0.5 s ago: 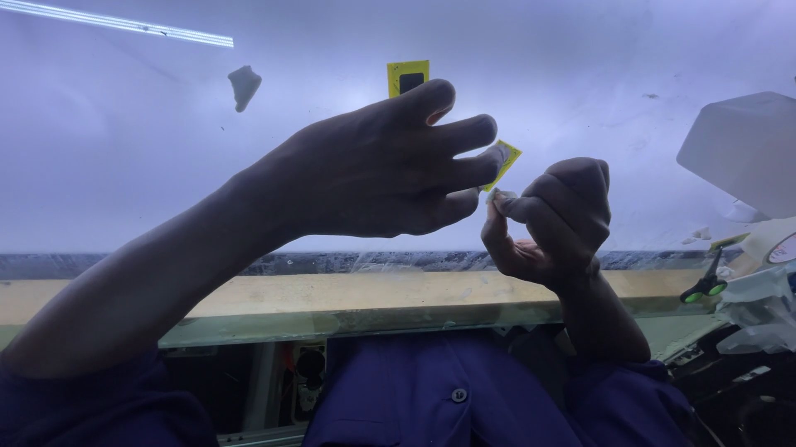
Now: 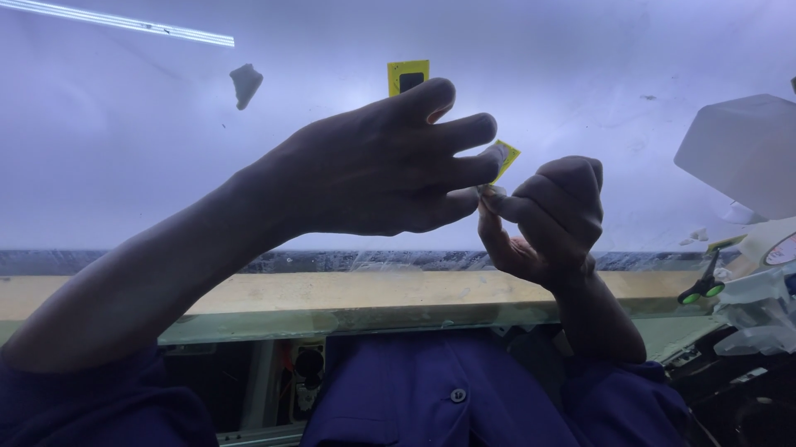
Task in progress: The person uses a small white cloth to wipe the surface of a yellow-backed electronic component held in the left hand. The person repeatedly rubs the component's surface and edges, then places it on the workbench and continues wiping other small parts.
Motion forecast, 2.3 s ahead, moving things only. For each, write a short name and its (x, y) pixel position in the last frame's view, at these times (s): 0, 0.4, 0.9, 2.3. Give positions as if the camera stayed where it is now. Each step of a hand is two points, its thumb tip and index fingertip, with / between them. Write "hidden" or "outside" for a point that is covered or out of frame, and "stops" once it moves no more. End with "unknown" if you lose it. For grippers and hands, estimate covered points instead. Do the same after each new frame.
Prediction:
small white cloth: (490, 192) (503, 196) (508, 189) (512, 184)
left hand: (472, 183)/(465, 178) (472, 179)/(450, 189) (464, 183)/(441, 189) (465, 179)/(438, 190)
right hand: (494, 187)/(492, 204) (508, 191)/(510, 213) (513, 186)/(513, 204) (516, 178)/(517, 203)

